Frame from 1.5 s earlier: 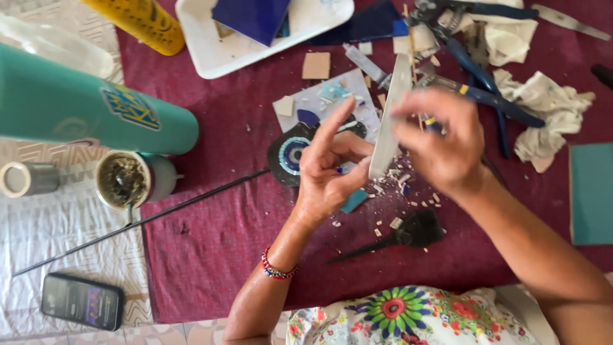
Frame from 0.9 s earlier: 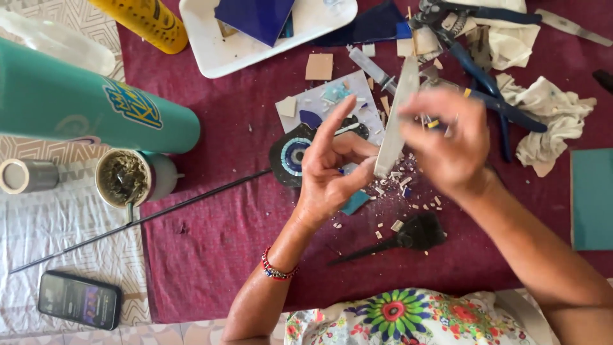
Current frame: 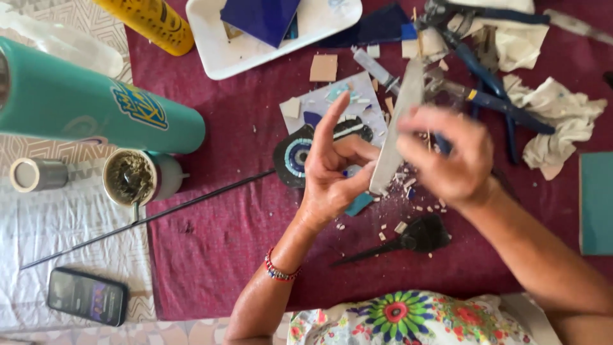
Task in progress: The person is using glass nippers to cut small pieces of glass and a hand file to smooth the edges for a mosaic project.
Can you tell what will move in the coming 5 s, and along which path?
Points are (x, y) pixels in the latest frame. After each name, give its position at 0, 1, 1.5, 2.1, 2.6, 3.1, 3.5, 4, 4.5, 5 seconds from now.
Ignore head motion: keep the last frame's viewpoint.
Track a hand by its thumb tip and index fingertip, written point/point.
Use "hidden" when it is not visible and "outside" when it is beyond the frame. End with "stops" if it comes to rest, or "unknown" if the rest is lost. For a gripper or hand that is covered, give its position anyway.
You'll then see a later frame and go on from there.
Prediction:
gray hand file: (397, 127) (424, 92) (424, 93) (423, 92) (400, 119) (403, 114) (391, 129) (400, 122) (409, 108) (405, 109)
small white mosaic piece: hidden (366, 137) (367, 134) (380, 145) hidden hidden hidden (383, 153) (385, 156) (382, 152)
left hand: (383, 166)/(342, 94) (365, 140)/(362, 139) (366, 138)/(369, 130) (377, 150)/(350, 124) (386, 161)/(355, 109) stops
right hand: (402, 146)/(397, 137) (433, 84)/(435, 94) (435, 85)/(436, 95) (427, 87)/(432, 95) (401, 131)/(397, 136) (405, 124)/(400, 126) (395, 150)/(385, 153) (407, 117)/(403, 120) (415, 116)/(408, 118) (409, 116)/(402, 120)

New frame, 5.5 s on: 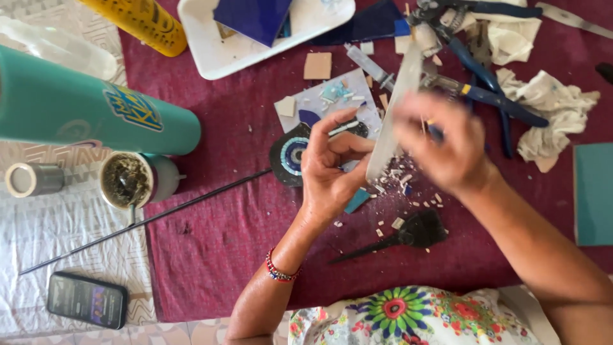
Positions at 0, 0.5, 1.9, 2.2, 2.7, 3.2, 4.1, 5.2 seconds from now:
gray hand file: (395, 113) (432, 80) (399, 111) (405, 103) (404, 109) (402, 115) (396, 121) (395, 126)
small white mosaic piece: (374, 145) (370, 140) hidden hidden (383, 162) (385, 167) (380, 161) (379, 161)
left hand: (379, 157)/(351, 109) (373, 144)/(371, 141) (360, 149)/(330, 129) (369, 154)/(336, 123) (387, 170)/(351, 104) (389, 179)/(357, 106) (384, 174)/(355, 101) (382, 174)/(349, 101)
right hand: (398, 124)/(395, 126) (445, 72)/(445, 83) (393, 121)/(388, 121) (402, 115)/(397, 118) (408, 117)/(402, 124) (406, 129)/(401, 133) (404, 139)/(394, 139) (397, 145)/(389, 149)

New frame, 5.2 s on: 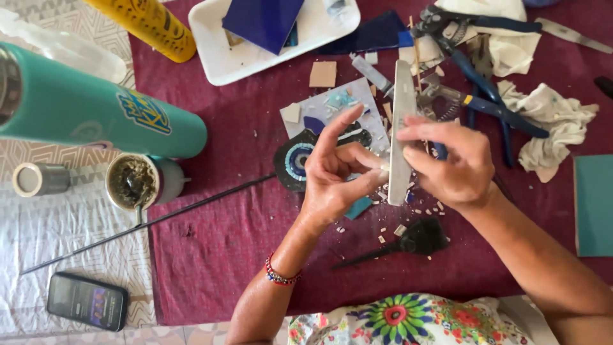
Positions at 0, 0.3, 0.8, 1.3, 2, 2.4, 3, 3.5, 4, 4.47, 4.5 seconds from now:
gray hand file: (401, 132) (414, 119) (400, 123) (396, 136) (397, 135) (392, 137) (399, 131) (438, 93) (422, 106) (429, 100) (431, 98)
small white mosaic piece: (385, 166) (381, 159) (382, 168) hidden hidden hidden (382, 167) (376, 154) (377, 144) stops
left hand: (387, 179)/(357, 107) (380, 169)/(348, 100) (386, 174)/(359, 107) (390, 176)/(367, 112) (391, 178)/(362, 106) (387, 175)/(361, 108) (390, 178)/(363, 109) (380, 160)/(380, 145) (376, 151)/(374, 123) (376, 150)/(368, 134) (375, 150)/(364, 130)
right hand: (403, 151)/(395, 154) (424, 134)/(417, 134) (405, 133)/(405, 138) (402, 155)/(396, 154) (403, 147)/(396, 147) (396, 158)/(388, 154) (404, 146)/(397, 144) (464, 93)/(449, 105) (431, 101)/(424, 111) (442, 97)/(428, 109) (442, 97)/(428, 109)

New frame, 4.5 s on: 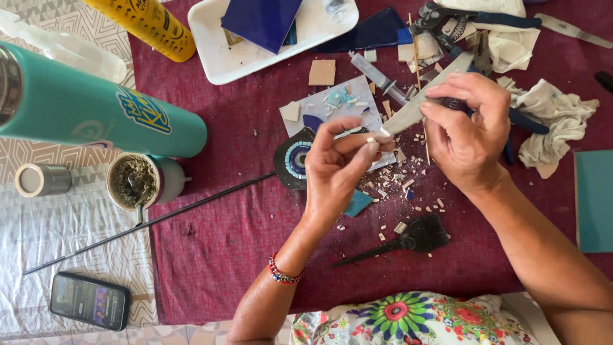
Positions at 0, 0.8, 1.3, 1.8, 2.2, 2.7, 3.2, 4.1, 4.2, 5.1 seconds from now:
gray hand file: (427, 94) (402, 115) (404, 113) (426, 79) (427, 85) stops
small white mosaic piece: (371, 140) hidden hidden (377, 147) (380, 159) (382, 158) (363, 119) (355, 110) (354, 111) (359, 119)
left hand: (373, 148)/(362, 127) (369, 161)/(337, 115) (369, 157)/(331, 111) (379, 157)/(384, 139) (384, 169)/(377, 165) (380, 166)/(381, 158) (366, 126)/(347, 103) (302, 134)/(306, 119) (302, 135)/(307, 120) (308, 139)/(313, 126)
right hand: (439, 93)/(425, 106) (397, 132)/(389, 134) (404, 122)/(391, 129) (454, 90)/(443, 80) (419, 106)/(426, 94) (390, 167)/(386, 153) (383, 129)/(367, 119) (361, 119)/(351, 105) (359, 119)/(349, 107) (369, 121)/(357, 90)

